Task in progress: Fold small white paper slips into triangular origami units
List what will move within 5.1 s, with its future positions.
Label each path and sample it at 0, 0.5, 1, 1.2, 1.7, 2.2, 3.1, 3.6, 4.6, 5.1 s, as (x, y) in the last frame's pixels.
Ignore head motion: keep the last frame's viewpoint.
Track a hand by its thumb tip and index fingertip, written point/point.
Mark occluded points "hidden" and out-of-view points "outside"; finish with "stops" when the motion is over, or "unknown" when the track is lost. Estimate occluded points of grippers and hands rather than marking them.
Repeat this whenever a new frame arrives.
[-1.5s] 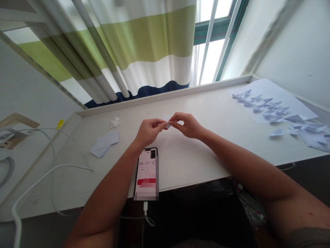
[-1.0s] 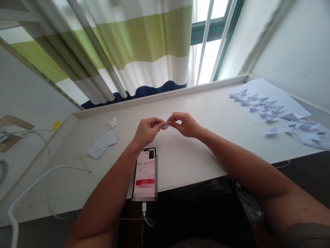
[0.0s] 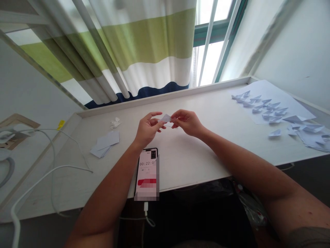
left hand: (168, 121)/(164, 115) (169, 121)/(164, 119) (167, 120)/(163, 116) (169, 120)/(165, 119) (169, 120)/(165, 120) (169, 120)/(167, 118) (170, 122)/(169, 121) (170, 120)/(162, 113) (168, 120)/(162, 118) (165, 118)/(163, 118)

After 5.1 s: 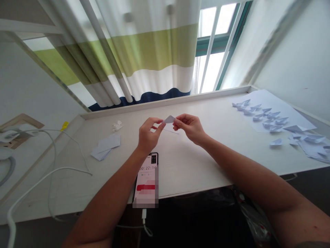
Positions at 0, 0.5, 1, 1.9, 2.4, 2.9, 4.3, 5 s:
small folded white paper: (170, 120) (168, 122) (171, 124) (171, 125) (169, 124) (168, 129) stops
left hand: (167, 124)/(164, 123) (168, 124)/(160, 120) (170, 125)/(163, 124) (170, 129)/(167, 124) (169, 128)/(165, 131) (173, 133)/(171, 123) (170, 130)/(172, 124) (167, 131)/(169, 122)
right hand: (173, 121)/(174, 122) (172, 123)/(173, 125) (171, 124)/(171, 130) (171, 125)/(172, 131) (172, 123)/(169, 129) (168, 127)/(176, 137) (168, 131)/(169, 127) (170, 132)/(169, 125)

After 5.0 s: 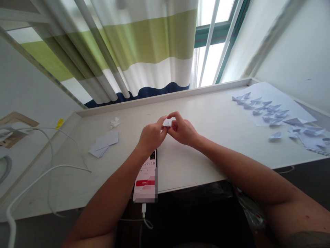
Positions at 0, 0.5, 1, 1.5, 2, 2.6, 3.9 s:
left hand: (166, 126)/(167, 117) (168, 121)/(169, 118) (172, 124)/(164, 117) (175, 128)/(168, 128) (175, 129)/(170, 129) (174, 126)/(170, 127) (174, 124)/(171, 128)
right hand: (168, 128)/(167, 120) (169, 121)/(168, 122) (165, 123)/(170, 120) (165, 123)/(167, 124) (166, 125)/(168, 127) (167, 124)/(168, 124) (169, 120)/(170, 126)

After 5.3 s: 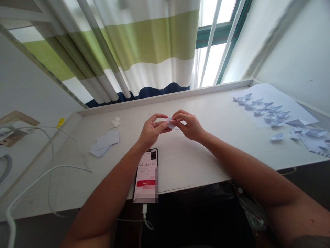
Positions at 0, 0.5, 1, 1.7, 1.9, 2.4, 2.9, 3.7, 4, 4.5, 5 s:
left hand: (173, 122)/(169, 119) (173, 122)/(169, 122) (172, 122)/(169, 122) (173, 121)/(170, 125) (174, 122)/(171, 125) (171, 120)/(169, 120) (170, 118)/(166, 120) (170, 120)/(165, 123) (168, 116)/(163, 116) (171, 119)/(166, 120) (170, 121)/(166, 119)
right hand: (171, 121)/(172, 125) (170, 123)/(170, 125) (169, 123)/(170, 126) (168, 121)/(171, 118) (168, 122)/(172, 120) (169, 122)/(171, 121) (168, 123)/(169, 124) (168, 122)/(169, 126) (169, 123)/(167, 123) stops

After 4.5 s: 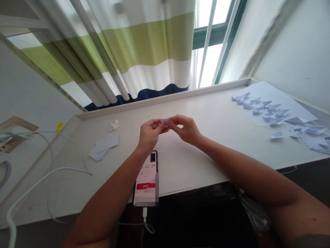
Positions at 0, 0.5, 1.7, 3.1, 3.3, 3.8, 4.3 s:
small folded white paper: (164, 122) (165, 124) (171, 128) (166, 125) stops
left hand: (170, 121)/(165, 121) (169, 122)/(165, 120) (174, 127)/(171, 128) (169, 125)/(167, 121) (168, 123)/(166, 122) (172, 125)/(168, 123) (171, 124)/(168, 123)
right hand: (166, 123)/(165, 124) (166, 125)/(164, 125) (168, 121)/(174, 129) (167, 123)/(166, 124) stops

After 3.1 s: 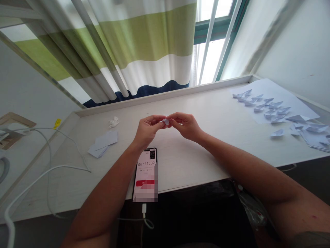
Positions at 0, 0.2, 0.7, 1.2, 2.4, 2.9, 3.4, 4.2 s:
left hand: (169, 123)/(167, 119) (168, 121)/(166, 120) (171, 123)/(168, 120) (171, 121)/(168, 121) (170, 122)/(165, 117) (166, 124)/(167, 119) (173, 126)/(168, 126) (171, 126)/(170, 127)
right hand: (167, 121)/(166, 121) (166, 121)/(167, 122) (167, 121)/(167, 124) (166, 120)/(168, 122) (170, 116)/(171, 117) (170, 116)/(169, 115) (168, 120)/(167, 120) (167, 121)/(167, 121)

